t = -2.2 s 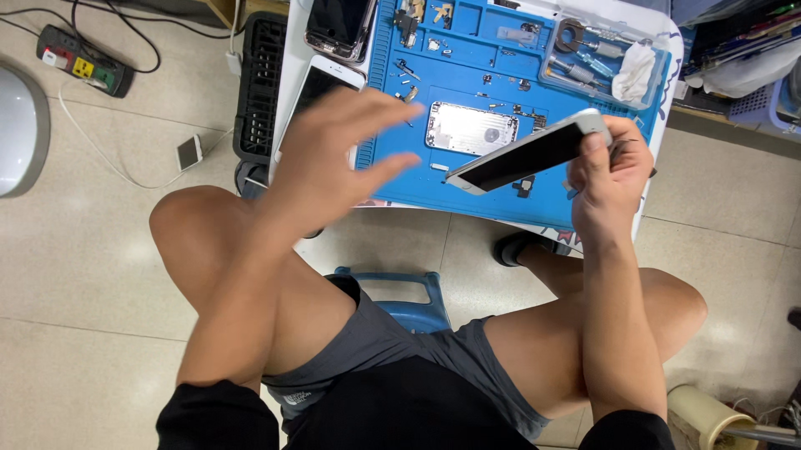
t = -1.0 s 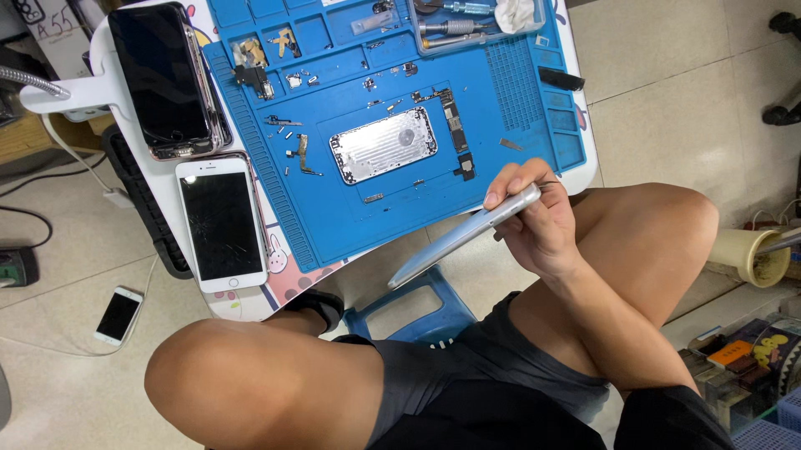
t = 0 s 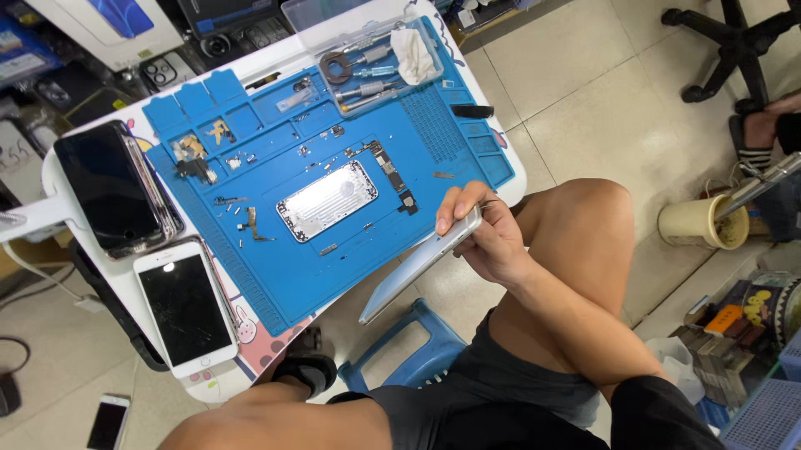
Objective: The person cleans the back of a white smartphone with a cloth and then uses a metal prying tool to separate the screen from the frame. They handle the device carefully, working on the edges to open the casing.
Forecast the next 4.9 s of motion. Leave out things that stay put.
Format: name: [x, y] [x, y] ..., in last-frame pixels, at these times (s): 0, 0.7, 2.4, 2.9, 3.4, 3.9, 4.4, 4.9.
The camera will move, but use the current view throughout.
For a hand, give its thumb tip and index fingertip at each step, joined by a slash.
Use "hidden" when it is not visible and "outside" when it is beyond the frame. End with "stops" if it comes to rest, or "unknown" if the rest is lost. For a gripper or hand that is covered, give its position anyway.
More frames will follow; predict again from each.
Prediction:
white and silver smartphone: [421, 265] [415, 255] [458, 233] [423, 433] outside outside [392, 433] [459, 287]
small white smartphone: [108, 423] [108, 423] [108, 423] [108, 423] outside [159, 414] [4, 332] [84, 165]
thin metal prying tool: [488, 204] [481, 199] [508, 213] hidden hidden hidden hidden hidden
left hand: [257, 274]/[254, 266] [247, 293]/[239, 284] unknown
right hand: [474, 221]/[462, 216] [464, 215]/[456, 210] [509, 197]/[494, 201] [407, 394]/[403, 391] outside outside [369, 416]/[372, 412] [464, 221]/[450, 225]

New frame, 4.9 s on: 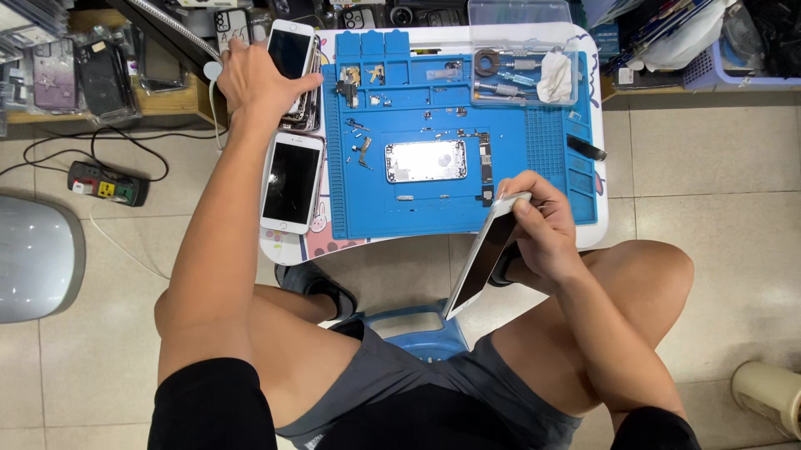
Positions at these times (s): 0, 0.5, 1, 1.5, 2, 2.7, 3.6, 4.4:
white and silver smartphone: [486, 256] [477, 193] [415, 193] [409, 192] [396, 182] [424, 131] [408, 138] [418, 149]
small white smartphone: [289, 53] [304, 79] stops
thin metal prying tool: hidden hidden [510, 203] [491, 181] [500, 209] [495, 213] [438, 200] [450, 222]
left hand: [322, 76]/[259, 51] [475, 218]/[482, 160] [422, 201]/[440, 196] [426, 201]/[446, 194] [428, 194]/[445, 197] [412, 145]/[415, 122] [429, 135]/[403, 104] [420, 143]/[403, 112]
right hand: [518, 206]/[506, 209] [532, 178]/[522, 174] [518, 202]/[487, 176] [497, 182]/[469, 178] [467, 203]/[455, 189] [458, 187]/[465, 187] [443, 199]/[437, 211] [427, 217]/[424, 225]

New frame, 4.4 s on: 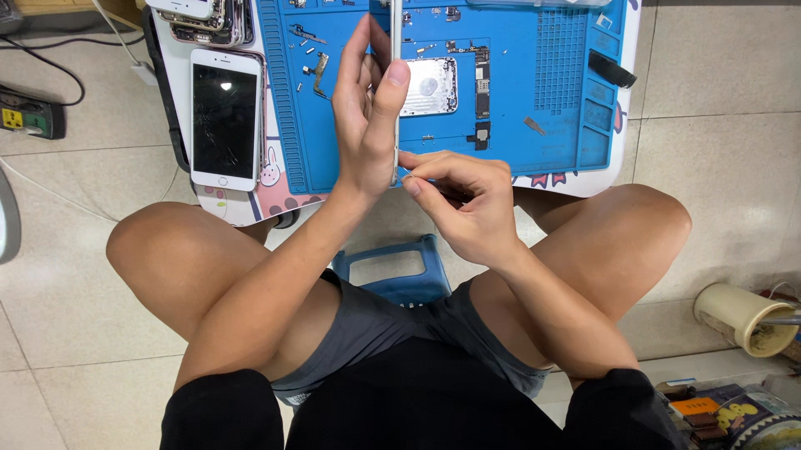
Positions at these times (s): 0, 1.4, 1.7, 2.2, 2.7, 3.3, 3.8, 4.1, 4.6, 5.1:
white and silver smartphone: [396, 81] [360, 105] [362, 111] [376, 113] [373, 118] [381, 121] [382, 114] [377, 115] [386, 116] [363, 120]
thin metal prying tool: [441, 188] [427, 202] [424, 206] [426, 206] [420, 206] [433, 207] [440, 210] [436, 209] [441, 211] [428, 211]
left hand: [398, 75]/[372, 19] [362, 108]/[344, 55] [358, 106]/[339, 52] [368, 103]/[350, 53] [353, 87]/[362, 51] [370, 92]/[354, 49] [378, 108]/[343, 40] [373, 110]/[347, 53] [379, 103]/[345, 43] [353, 111]/[334, 55]
right hand: [410, 182]/[407, 192] [415, 194]/[415, 199] [412, 195]/[412, 201] [412, 194]/[411, 197] [408, 196]/[405, 200] [412, 195]/[411, 208] [413, 200]/[412, 211] [412, 199]/[410, 205] stops

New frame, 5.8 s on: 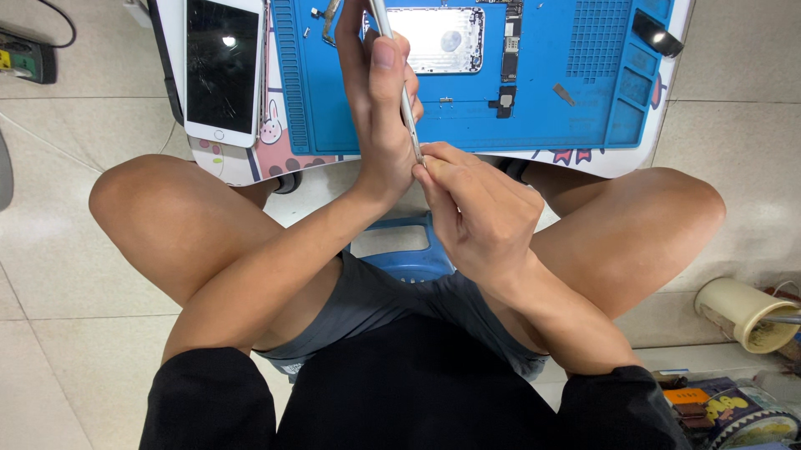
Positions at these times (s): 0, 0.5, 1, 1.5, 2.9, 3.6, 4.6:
white and silver smartphone: [397, 70] [384, 84] [395, 82] [401, 80] [396, 87] [395, 82] [394, 79]
thin metal prying tool: [441, 183] [444, 187] [462, 182] [468, 186] [449, 190] stops
left hand: [386, 53]/outside [365, 29]/[392, 53] [374, 31]/[382, 4] [399, 43]/[377, 10] [377, 41]/[374, 6] [387, 47]/outside [394, 72]/outside
right hand: [427, 166]/[424, 166] [428, 174]/[422, 176] [438, 168]/[429, 175] [441, 172]/[433, 159] [426, 183]/[426, 166] [432, 189]/[432, 182] [431, 192]/[431, 182]

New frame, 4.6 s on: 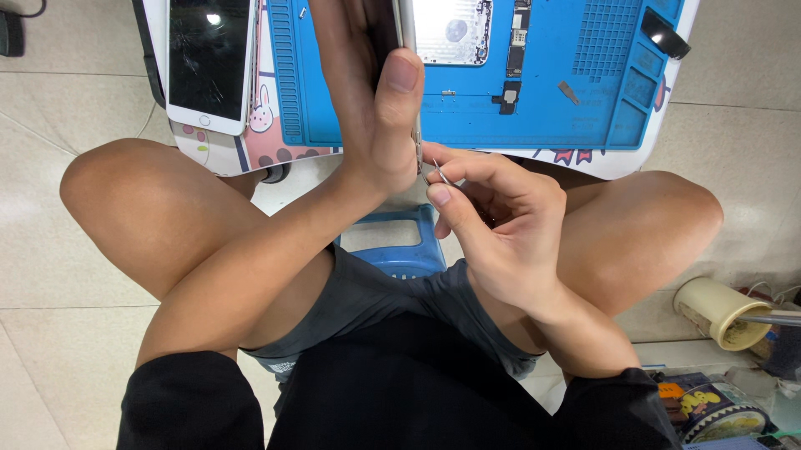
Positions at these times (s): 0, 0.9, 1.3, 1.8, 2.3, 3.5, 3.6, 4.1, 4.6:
white and silver smartphone: [405, 65] [401, 72] [407, 77] [411, 77] [413, 77] [386, 71] [384, 72] [389, 72] [393, 78]
left hand: [406, 58]/outside [394, 16]/[402, 23] [398, 23]/outside [399, 25]/outside [409, 26]/outside [376, 47]/[369, 4] [375, 46]/[368, 7] [372, 35]/[376, 16] [375, 36]/[382, 12]
right hand: [436, 190]/[437, 179] [443, 184]/[443, 181] [439, 181]/[439, 177] [436, 182]/[433, 179] [436, 185]/[435, 175] [437, 177]/[437, 176] [436, 177]/[436, 175] [434, 174]/[430, 171] [432, 172]/[424, 171]

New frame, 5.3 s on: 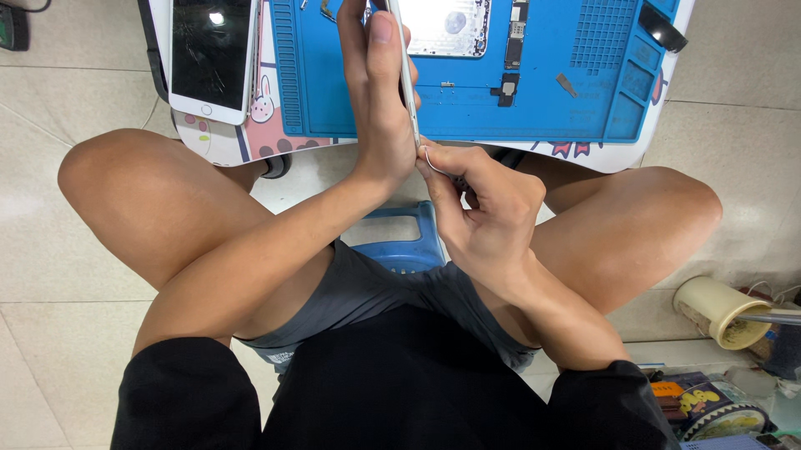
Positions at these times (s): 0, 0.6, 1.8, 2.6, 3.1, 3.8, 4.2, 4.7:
white and silver smartphone: [404, 65] [382, 59] [523, 120] [424, 129] [418, 113] [420, 127] [418, 115] [412, 108]
thin metal prying tool: [451, 177] [457, 164] hidden [503, 58] [463, 111] stops
left hand: [383, 34]/outside [353, 1]/[387, 13] [537, 178]/[523, 48] [464, 98]/[455, 55] [448, 108]/[437, 33] [449, 112]/[440, 48] [450, 111]/[427, 42] [448, 114]/[406, 27]
right hand: [428, 161]/[425, 157] [435, 156]/[438, 152] [570, 129]/[583, 139] [502, 74]/[480, 41] [468, 127]/[450, 88] stops

